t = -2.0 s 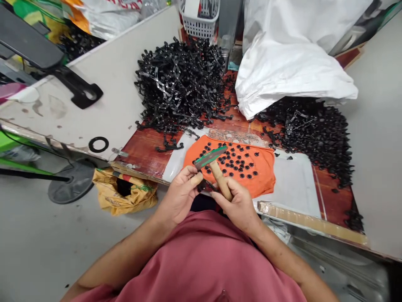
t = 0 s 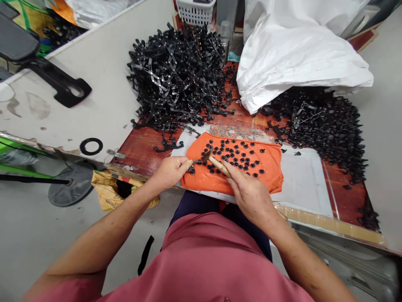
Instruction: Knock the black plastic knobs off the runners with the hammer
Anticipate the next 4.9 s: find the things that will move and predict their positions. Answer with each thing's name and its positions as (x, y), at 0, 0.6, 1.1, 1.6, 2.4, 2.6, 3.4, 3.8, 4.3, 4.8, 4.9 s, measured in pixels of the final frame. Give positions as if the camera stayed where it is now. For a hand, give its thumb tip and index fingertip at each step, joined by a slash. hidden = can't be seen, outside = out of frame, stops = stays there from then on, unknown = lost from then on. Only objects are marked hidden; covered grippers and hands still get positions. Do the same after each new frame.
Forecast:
green-headed hammer with wooden handle: (225, 171) (224, 166) (222, 166) (225, 170) (224, 167) (226, 165) (236, 170) (225, 170) (245, 182) (249, 186) (247, 185)
black plastic runner: (192, 166) (191, 166) (191, 167) (189, 169) (186, 173) (188, 171) (198, 168) (210, 186) (188, 167) (195, 166) (196, 167)
left hand: (195, 165)/(187, 174) (196, 165)/(186, 175) (195, 165)/(186, 176) (193, 174)/(199, 167) (182, 162)/(195, 160) (183, 180)/(199, 172) (197, 171)/(196, 171) (207, 198)/(211, 177) (195, 159)/(195, 160) (198, 157)/(200, 159) (199, 157)/(201, 159)
right hand: (234, 182)/(226, 165) (232, 180)/(224, 161) (232, 180)/(223, 160) (227, 177)/(218, 160) (228, 171)/(216, 158) (228, 171)/(215, 157) (218, 184)/(222, 181) (218, 189)/(217, 190) (242, 194)/(239, 193) (248, 198)/(246, 195) (247, 197)/(244, 194)

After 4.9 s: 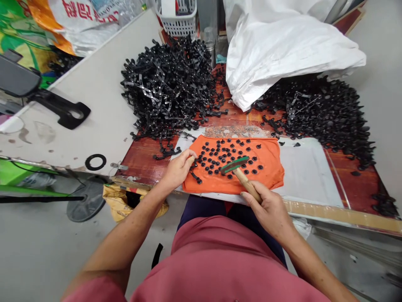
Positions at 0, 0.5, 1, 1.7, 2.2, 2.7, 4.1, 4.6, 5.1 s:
green-headed hammer with wooden handle: (246, 183) (233, 171) (222, 167) (223, 162) (251, 173) (293, 181) hidden hidden (290, 180)
black plastic runner: (194, 170) (193, 170) (194, 171) (196, 170) (187, 164) hidden hidden hidden hidden
left hand: (196, 161)/(198, 162) (196, 161)/(199, 162) (195, 161)/(199, 161) (195, 161)/(199, 161) (191, 153)/(192, 152) (229, 86)/(226, 88) (196, 168)/(191, 181) (200, 168)/(194, 179) (201, 170)/(198, 180)
right hand: (247, 195)/(244, 192) (240, 180)/(233, 166) (231, 174)/(222, 159) (228, 172)/(220, 155) (262, 188)/(252, 167) (302, 192)/(293, 178) unknown

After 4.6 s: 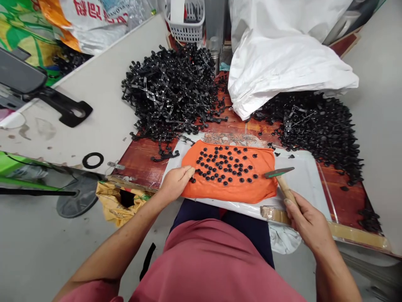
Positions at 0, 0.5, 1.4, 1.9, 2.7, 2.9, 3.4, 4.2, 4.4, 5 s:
green-headed hammer with wooden handle: hidden (282, 191) (219, 179) (219, 178) (235, 182) (223, 193) (257, 197) (245, 201) (244, 201) (226, 180)
black plastic runner: (192, 176) (194, 177) (191, 177) (191, 177) (205, 180) (200, 183) (187, 186) hidden hidden hidden
left hand: (196, 173)/(190, 184) (197, 175)/(194, 184) (197, 175)/(193, 184) (198, 174)/(195, 184) (199, 183)/(199, 171) (202, 180)/(211, 179) (195, 181)/(195, 194) (202, 178)/(197, 189) stops

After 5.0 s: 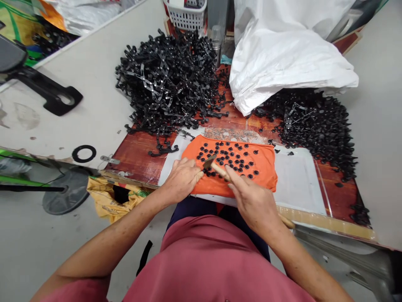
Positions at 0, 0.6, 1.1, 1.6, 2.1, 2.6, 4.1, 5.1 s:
green-headed hammer with wooden handle: (227, 176) (225, 179) (232, 167) (238, 178) (250, 189) (249, 195) (238, 183) (231, 182)
left hand: (205, 175)/(199, 184) (205, 177)/(199, 185) (207, 180)/(202, 189) (205, 185)/(203, 166) (204, 175)/(202, 179) (211, 175)/(203, 180) (211, 178)/(205, 182) (211, 178)/(204, 182)
right hand: (236, 187)/(230, 169) (235, 188)/(227, 171) (234, 180)/(227, 169) (226, 191)/(230, 189) (247, 201)/(242, 199) (248, 206)/(243, 205) (245, 195)/(238, 176) (238, 195)/(229, 176)

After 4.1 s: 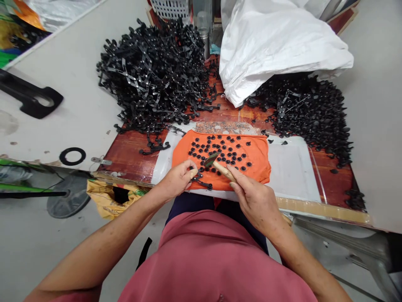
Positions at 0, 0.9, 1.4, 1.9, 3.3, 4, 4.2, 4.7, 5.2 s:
green-headed hammer with wooden handle: (230, 176) (224, 175) (260, 177) (277, 181) (283, 181) (275, 170) (272, 171) (275, 166) (214, 154)
black plastic runner: hidden hidden hidden hidden (247, 125) (176, 152) (178, 155) (182, 156) (183, 156)
right hand: (237, 187)/(230, 169) (231, 188)/(221, 169) (268, 193)/(261, 172) (283, 191)/(276, 175) (287, 189)/(275, 179) (276, 177)/(270, 172) (272, 178)/(268, 171) (274, 173)/(272, 161) (221, 163)/(212, 148)

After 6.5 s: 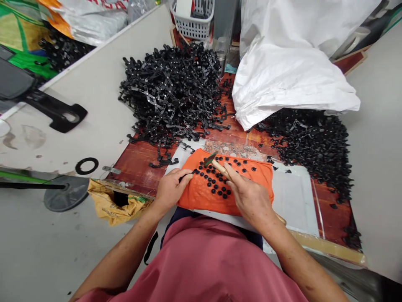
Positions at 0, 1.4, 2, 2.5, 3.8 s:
green-headed hammer with wooden handle: (228, 175) (221, 177) (220, 180) (218, 170) (244, 190)
black plastic runner: (188, 175) (192, 174) (191, 174) (196, 180) (197, 177)
right hand: (234, 185)/(227, 167) (229, 188)/(217, 168) (228, 187)/(214, 169) (219, 182)/(215, 183) (241, 202)/(239, 195)

